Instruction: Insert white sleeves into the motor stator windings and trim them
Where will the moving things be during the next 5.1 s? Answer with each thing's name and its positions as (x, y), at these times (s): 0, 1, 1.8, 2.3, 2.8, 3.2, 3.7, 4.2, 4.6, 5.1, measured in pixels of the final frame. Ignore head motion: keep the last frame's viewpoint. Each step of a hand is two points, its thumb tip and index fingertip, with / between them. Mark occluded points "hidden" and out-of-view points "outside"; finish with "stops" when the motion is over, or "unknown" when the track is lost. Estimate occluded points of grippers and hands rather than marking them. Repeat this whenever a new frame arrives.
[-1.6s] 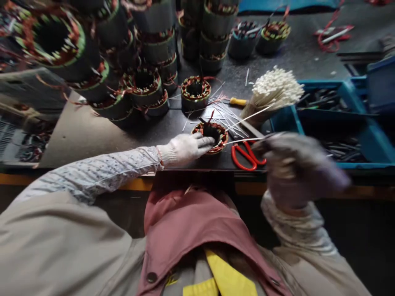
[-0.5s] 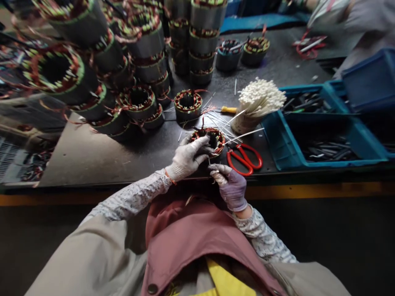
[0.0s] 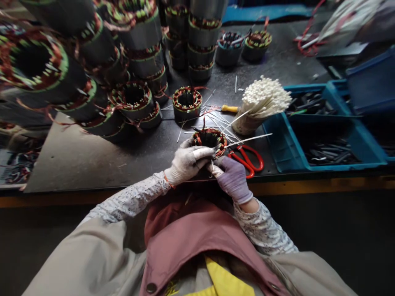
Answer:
copper-wound motor stator: (209, 144) (209, 147) (204, 155) (203, 155) (199, 149) (199, 147) (121, 66) (124, 81) stops
copper-wound motor stator: (187, 104) (187, 104) (187, 104) (187, 104) (187, 104) (187, 104) (187, 104) (187, 104) (190, 106) (201, 157)
red-handled scissors: (245, 157) (245, 157) (233, 190) (240, 179) (238, 167) (236, 167) (259, 178) (247, 163) (260, 150) (255, 163)
thin white sleeve: (213, 165) (227, 144) (226, 183) hidden hidden hidden hidden hidden hidden hidden
left hand: (209, 157)/(213, 153) (206, 168)/(208, 155) (205, 172)/(206, 161) (202, 172)/(206, 161) (211, 170)/(219, 152) (208, 167)/(217, 149) (146, 94)/(133, 51) (158, 93)/(158, 64) (195, 119)/(199, 99) (186, 156)/(191, 153)
right hand: (208, 163)/(210, 168) (261, 123)/(248, 129) (232, 190)/(228, 174) (239, 177)/(238, 161) (235, 164)/(233, 150) (234, 163)/(228, 153) (251, 172)/(251, 162) (245, 162)/(247, 148) (239, 163)/(236, 155) (229, 143)/(224, 140)

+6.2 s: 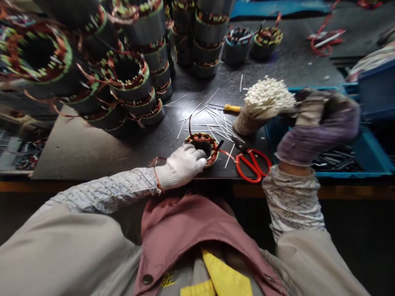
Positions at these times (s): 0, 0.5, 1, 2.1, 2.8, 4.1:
copper-wound motor stator: (201, 150) (206, 146) hidden (207, 148) (206, 151) (214, 144)
thin white sleeve: hidden (215, 186) (208, 170) (208, 178) (236, 183) (258, 157)
left hand: (199, 168)/(202, 161) (205, 164)/(212, 145) unknown
right hand: (320, 98)/(312, 101) (228, 219)/(227, 221) (211, 177)/(210, 176) (223, 177)/(225, 190) (263, 107)/(263, 111) (220, 174)/(220, 174)

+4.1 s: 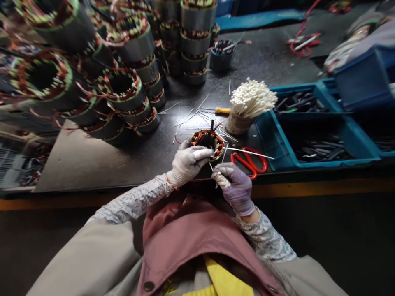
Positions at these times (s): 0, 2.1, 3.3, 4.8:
copper-wound motor stator: (207, 146) (206, 153) (212, 147) (209, 146)
thin white sleeve: (248, 153) (247, 144) (239, 126) (236, 125)
thin white sleeve: (212, 168) (232, 164) (252, 137) (252, 138)
thin white sleeve: hidden hidden (218, 180) (215, 167)
left hand: (209, 158)/(212, 153) (197, 162)/(206, 162) (210, 165)/(215, 153) (212, 160)/(218, 154)

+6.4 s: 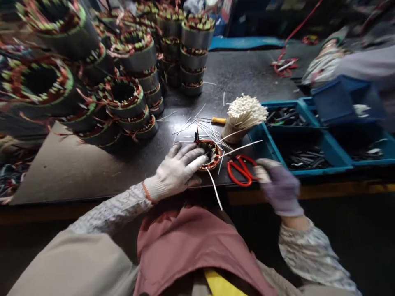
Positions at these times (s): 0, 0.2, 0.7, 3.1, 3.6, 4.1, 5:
copper-wound motor stator: (206, 155) (202, 156) (197, 161) (101, 77) (107, 78) stops
stack of motor stators: (194, 58) (194, 58) (194, 58) (191, 53) (189, 30) (180, 100) (181, 107)
red-handled scissors: (239, 168) (237, 174) (223, 204) hidden hidden (231, 163) (231, 163)
thin white sleeve: (243, 147) (239, 146) (231, 149) hidden hidden hidden hidden
left hand: (200, 175)/(205, 157) (200, 177)/(204, 165) (197, 182)/(200, 169) (123, 93)/(119, 57) (184, 57)/(195, 36) (197, 87)/(188, 54) (182, 181)/(196, 158)

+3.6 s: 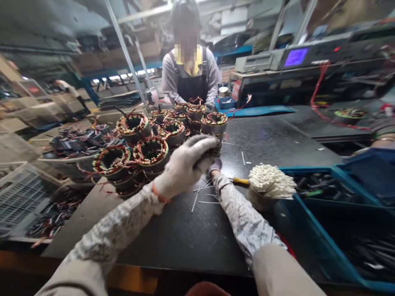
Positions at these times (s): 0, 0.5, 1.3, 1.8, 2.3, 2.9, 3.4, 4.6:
copper-wound motor stator: hidden hidden (213, 234) (210, 225) (216, 232) stops
stack of motor stators: (213, 140) (204, 166) (204, 173) stops
thin white sleeve: hidden hidden hidden hidden (251, 286) (233, 290) (224, 274) (225, 266)
left hand: (210, 155)/(217, 142) (219, 161)/(210, 137) (204, 261)/(220, 229) (241, 249)/(251, 253) (222, 266)/(218, 249) (216, 259)/(223, 230) (221, 251)/(228, 248) (221, 253)/(227, 252)

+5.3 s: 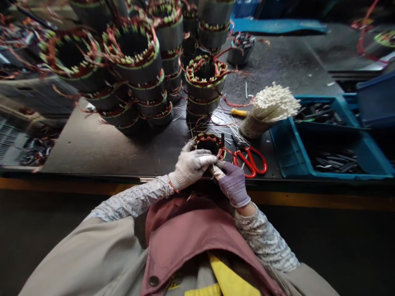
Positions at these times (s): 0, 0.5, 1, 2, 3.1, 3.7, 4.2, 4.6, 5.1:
copper-wound motor stator: (209, 150) (209, 148) (213, 148) (212, 150) (216, 148) stops
thin white sleeve: (214, 167) (215, 166) (228, 164) (249, 161) (258, 149) (258, 148) stops
thin white sleeve: hidden hidden hidden hidden hidden (222, 180) (216, 172) (221, 167) (224, 162)
left hand: (210, 162)/(217, 161) (208, 168)/(212, 147) (198, 158)/(208, 155) (202, 158)/(215, 159) (213, 165)/(221, 158) (214, 165)/(221, 152) (218, 162)/(222, 154) (218, 163)/(224, 163) (218, 164)/(223, 163)
right hand: (211, 165)/(209, 166) (220, 178)/(219, 180) unknown

